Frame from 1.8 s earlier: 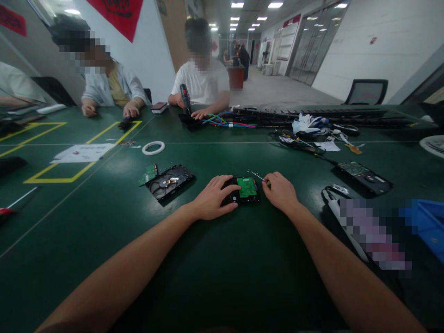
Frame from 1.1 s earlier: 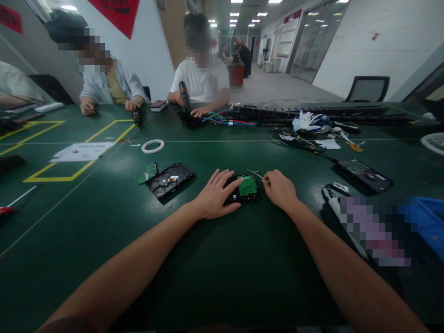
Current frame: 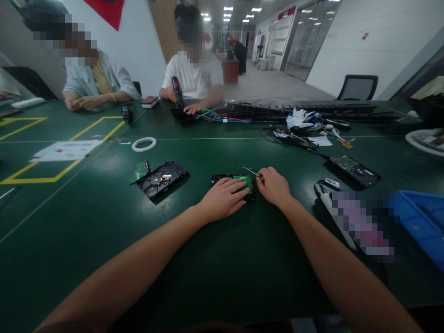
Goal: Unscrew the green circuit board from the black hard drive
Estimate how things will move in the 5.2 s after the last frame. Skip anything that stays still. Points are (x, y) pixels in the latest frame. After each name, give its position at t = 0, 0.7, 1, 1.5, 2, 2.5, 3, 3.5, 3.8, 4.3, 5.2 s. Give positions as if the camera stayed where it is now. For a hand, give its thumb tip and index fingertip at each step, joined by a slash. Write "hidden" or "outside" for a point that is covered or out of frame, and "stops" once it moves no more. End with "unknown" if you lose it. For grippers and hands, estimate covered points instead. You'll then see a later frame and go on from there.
black hard drive with green circuit board: (232, 188) (233, 192) (234, 192) (234, 192) (234, 191) (235, 193) (235, 196) (236, 197) (236, 196) (237, 195) (237, 188)
left hand: (245, 204)/(250, 192) (248, 212)/(253, 199) (247, 211)/(246, 202) (246, 211)/(249, 201) (246, 212)/(252, 196) (246, 216)/(253, 201) (248, 225)/(252, 205) (248, 225)/(252, 201) (231, 193)/(231, 177) (240, 212)/(235, 182) (244, 224)/(230, 186)

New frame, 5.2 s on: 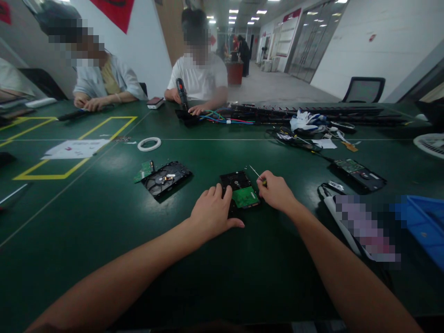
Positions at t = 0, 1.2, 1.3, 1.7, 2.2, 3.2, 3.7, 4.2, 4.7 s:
screwdriver with black and yellow handle: (263, 180) (266, 177) (265, 179) (265, 178) (265, 178) (265, 178) (264, 175) (262, 177) (242, 191)
left hand: (246, 224)/(233, 187) (241, 213)/(249, 205) (243, 213)/(249, 204) (247, 212)/(255, 202) (239, 211)/(252, 206) (240, 220)/(249, 208) (241, 218)/(234, 192) (240, 218)/(239, 194) (233, 212)/(238, 202)
right hand: (259, 181)/(259, 182) (261, 178)/(261, 179) (261, 178)/(261, 179) (261, 178)/(260, 179) (261, 179)/(261, 179) (260, 179)/(260, 179) (257, 177)/(255, 177) (256, 177)/(256, 180) (237, 191)/(237, 191)

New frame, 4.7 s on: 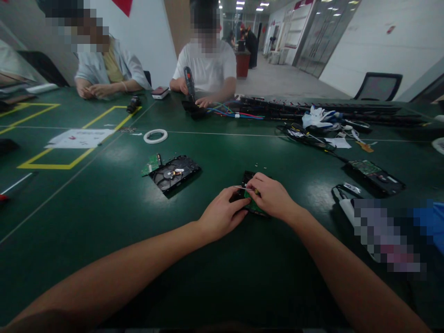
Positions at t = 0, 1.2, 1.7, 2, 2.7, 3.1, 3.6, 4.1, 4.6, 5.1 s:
screwdriver with black and yellow handle: (254, 190) (254, 194) (255, 194) (255, 196) (254, 196) (263, 187) (283, 173) (281, 175) (285, 169) (278, 164)
left hand: (245, 211)/(251, 201) (244, 210)/(251, 200) (244, 210)/(252, 200) (245, 210)/(252, 199) (244, 210)/(251, 200) (245, 210)/(251, 201) (244, 203)/(244, 191) (230, 188)/(239, 180) (242, 200)/(244, 190) (249, 211)/(249, 197)
right hand: (249, 189)/(248, 189) (251, 193)/(247, 192) (252, 195)/(246, 192) (252, 194)/(246, 192) (252, 195)/(247, 192) (258, 186)/(253, 184) (272, 178)/(274, 176) (269, 179)/(272, 177) (278, 177)/(283, 167) (279, 168)/(285, 163)

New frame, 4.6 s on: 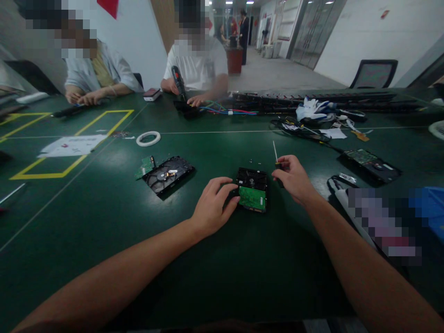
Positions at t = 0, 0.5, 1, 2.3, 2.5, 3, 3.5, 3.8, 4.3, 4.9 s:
screwdriver with black and yellow handle: (278, 164) (270, 159) (272, 161) (256, 171) (255, 173) (256, 172) (255, 172) (255, 172) (256, 170) (252, 172)
left hand: (236, 198)/(238, 187) (243, 208)/(243, 194) (244, 210)/(247, 191) (265, 223)/(263, 200) stops
right hand: (272, 172)/(277, 161) (271, 163)/(277, 158) (272, 160)/(280, 152) (256, 175)/(262, 152) (255, 176)/(259, 153) (256, 177)/(260, 153) (255, 177)/(260, 154) (256, 177)/(261, 151) (256, 176)/(262, 152) (256, 178)/(256, 152)

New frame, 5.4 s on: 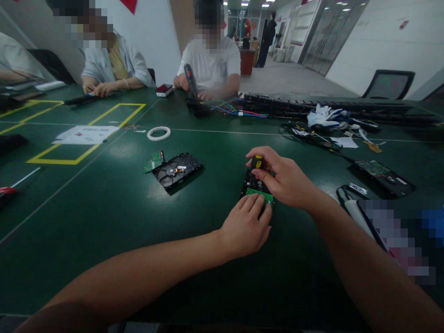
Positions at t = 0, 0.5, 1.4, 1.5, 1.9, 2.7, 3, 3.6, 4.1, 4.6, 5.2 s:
left hand: (271, 227)/(271, 204) (271, 226)/(272, 205) (269, 222)/(273, 205) (265, 217)/(272, 206) (266, 212)/(270, 204) (267, 206)/(271, 199) (275, 219)/(273, 199) stops
right hand: (258, 172)/(247, 159) (262, 168)/(254, 159) (262, 174)/(268, 153) (263, 174)/(266, 153) (263, 172)/(269, 151) (263, 169)/(268, 150) (265, 171)/(271, 151) (265, 173)/(274, 150) (265, 173)/(273, 151) (268, 170)/(271, 148) (265, 171)/(272, 147)

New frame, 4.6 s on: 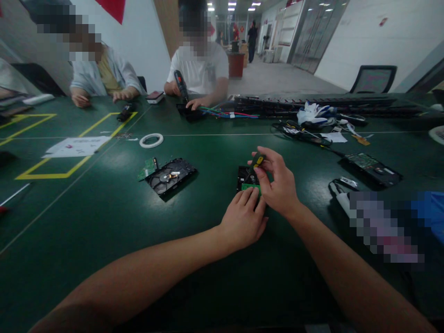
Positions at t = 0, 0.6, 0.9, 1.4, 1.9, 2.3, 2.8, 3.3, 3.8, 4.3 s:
right hand: (258, 169)/(258, 147) (255, 170)/(259, 146) (252, 170)/(256, 149) (251, 168)/(256, 149) (247, 168)/(258, 151) (254, 168)/(251, 148) (249, 168)/(251, 150) (253, 168)/(253, 147) (252, 167)/(252, 151) (255, 167)/(254, 147)

